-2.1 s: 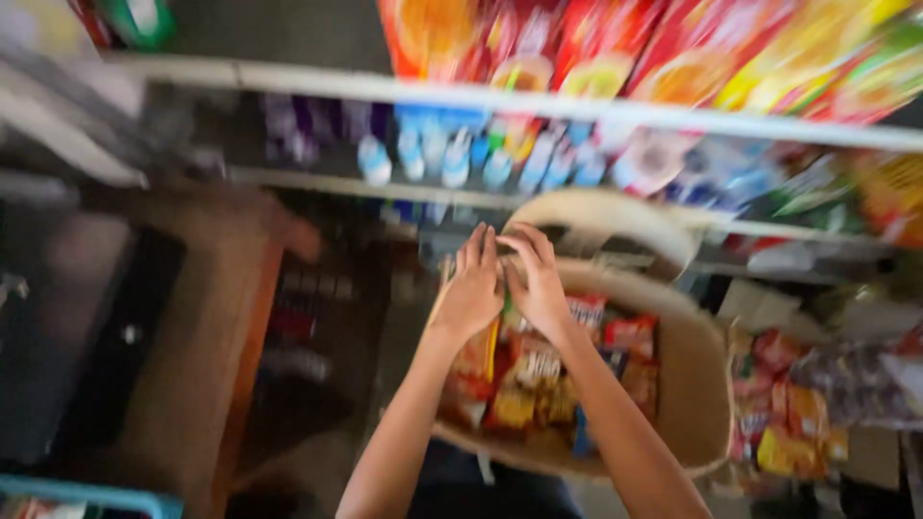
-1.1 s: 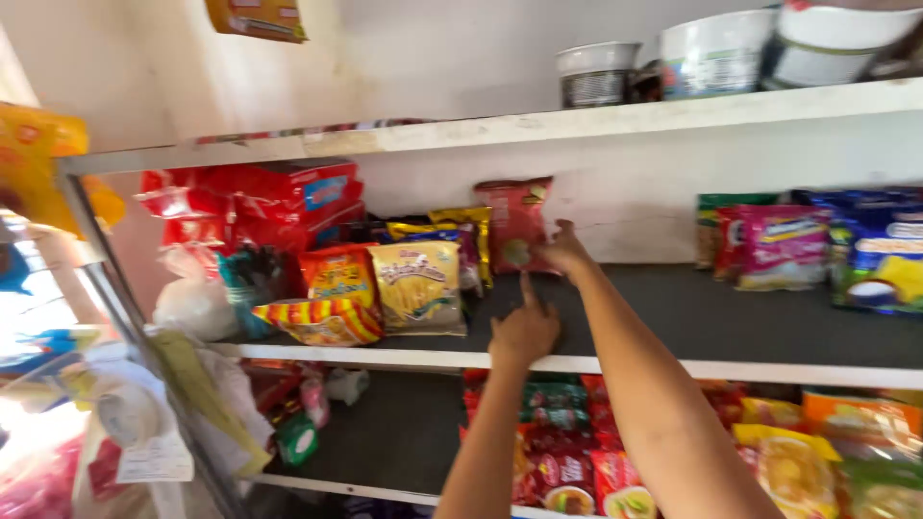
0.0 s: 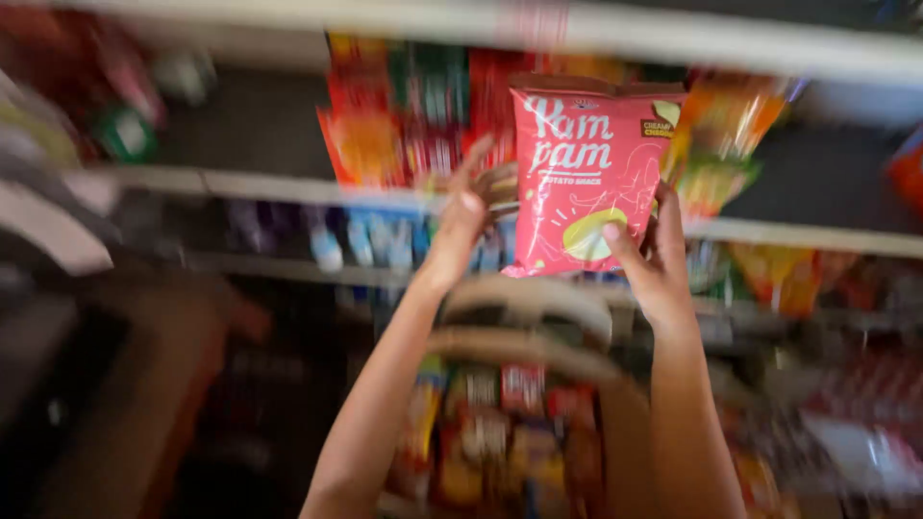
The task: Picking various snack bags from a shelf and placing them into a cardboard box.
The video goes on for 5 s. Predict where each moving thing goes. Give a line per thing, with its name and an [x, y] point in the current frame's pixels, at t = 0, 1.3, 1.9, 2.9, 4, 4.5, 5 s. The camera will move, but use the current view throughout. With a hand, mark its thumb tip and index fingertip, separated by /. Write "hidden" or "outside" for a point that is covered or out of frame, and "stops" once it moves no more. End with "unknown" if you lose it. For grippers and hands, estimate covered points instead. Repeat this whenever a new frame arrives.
pink Pam Pam snack bag: [591, 179] [581, 375] hidden hidden [544, 406] stops
pale yellow Potato Fries bag: hidden hidden hidden outside [519, 342] [508, 350] [508, 350]
left hand: [469, 191]/[487, 140] [545, 396]/[542, 357] [385, 181]/[366, 104] [303, 125]/[246, 25] [510, 384]/[501, 353] [478, 360]/[473, 326] [155, 112]/[58, 48]
right hand: [611, 222]/[640, 178] [552, 388]/[557, 354] [405, 180]/[384, 128] [417, 22]/outside [529, 407]/[519, 365] [490, 363]/[482, 329] [303, 178]/[259, 130]

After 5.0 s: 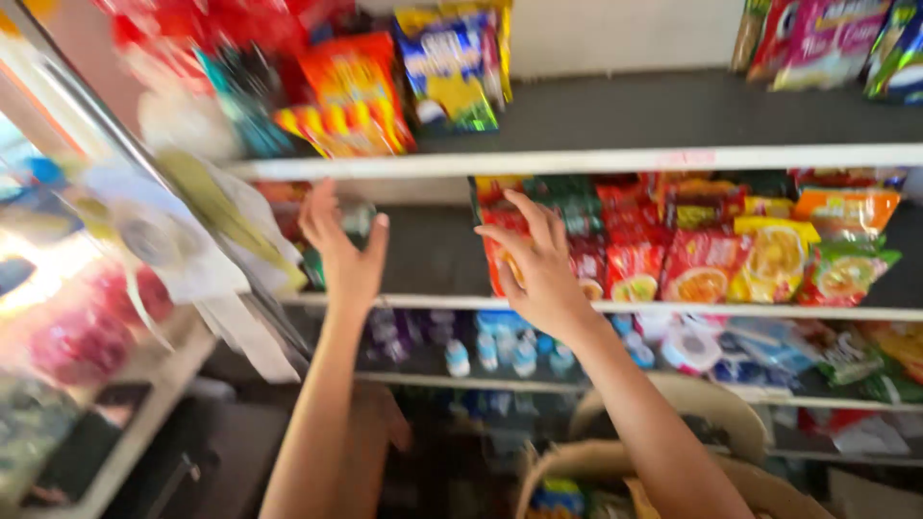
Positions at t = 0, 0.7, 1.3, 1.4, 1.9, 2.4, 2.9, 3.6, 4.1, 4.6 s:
red and yellow striped Oishi prawn crackers bag: [346, 127] [345, 106] [453, 101] [429, 101] [429, 100] [469, 93] [510, 87] [636, 327] [611, 444] [593, 426]
red-orange Spicy Seafood Curls bag: [350, 79] [315, 105] [422, 126] [408, 124] [416, 129] [454, 125] [487, 109] hidden hidden hidden
blue Fish Crackers bag: [448, 69] [448, 69] [531, 106] [530, 100] [538, 105] [658, 76] stops
black and red snack bag: hidden hidden [382, 96] [388, 80] [403, 95] [461, 94] [482, 61] hidden hidden hidden
yellow Pillows snack bag: [469, 17] [469, 17] [529, 48] [536, 44] [544, 55] [685, 10] stops
left hand: [381, 222]/[333, 185] [368, 123]/[311, 110] [442, 111]/[417, 109] [399, 86]/[406, 101] [430, 102]/[415, 93] [463, 72]/[474, 101] [495, 79]/[457, 32] [609, 333]/[592, 303] [596, 462]/[574, 431] [600, 478]/[591, 439]
right hand: [505, 263]/[482, 230] [392, 139]/[401, 86] [458, 130]/[505, 71] [453, 137]/[503, 66] [462, 135]/[480, 66] [473, 136]/[494, 78] [524, 132]/[578, 54] [639, 348]/[662, 301] [627, 461]/[630, 426] [607, 480]/[593, 439]

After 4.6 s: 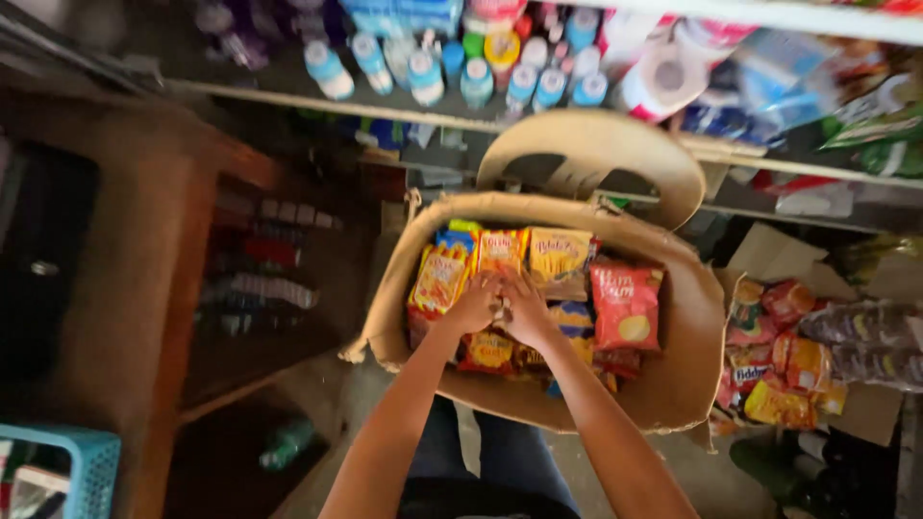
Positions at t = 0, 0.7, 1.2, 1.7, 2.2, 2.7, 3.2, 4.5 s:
red and yellow striped Oishi prawn crackers bag: [500, 259] hidden hidden [435, 375] [475, 284] [490, 251] [510, 232] hidden
red-orange Spicy Seafood Curls bag: hidden hidden outside outside [465, 253] [435, 256] [448, 226] hidden
right hand: [503, 313]/[498, 272] outside outside outside [483, 256]/[519, 224] [470, 276]/[461, 245] [483, 267]/[493, 236] outside

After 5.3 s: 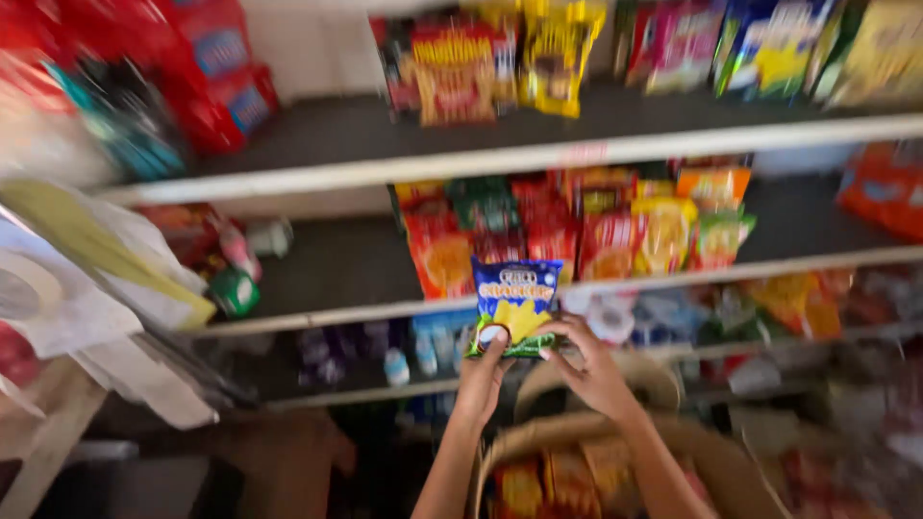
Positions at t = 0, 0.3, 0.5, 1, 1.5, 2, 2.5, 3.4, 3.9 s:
pink Pam Pam snack bag: [615, 414] [615, 414] [615, 414] [615, 414] [617, 409] [613, 399] [634, 421] hidden hidden
blue Fish Crackers bag: [513, 307] [545, 456] [569, 487] [576, 431] [576, 396] [587, 388] [606, 412] hidden hidden
left hand: [500, 336]/[498, 318] [528, 485]/[525, 470] [536, 515]/[531, 506] [574, 451]/[552, 434] [573, 413]/[554, 389] [586, 403]/[576, 377] [603, 431]/[576, 399] [495, 191]/[470, 162] [465, 184]/[406, 154]
right hand: [544, 356]/[544, 333] [552, 463]/[559, 439] [574, 495]/[579, 475] [598, 461]/[598, 431] [617, 430]/[610, 405] [618, 416]/[607, 389] [631, 427]/[616, 409] [537, 217]/[523, 193] [488, 201]/[489, 184]

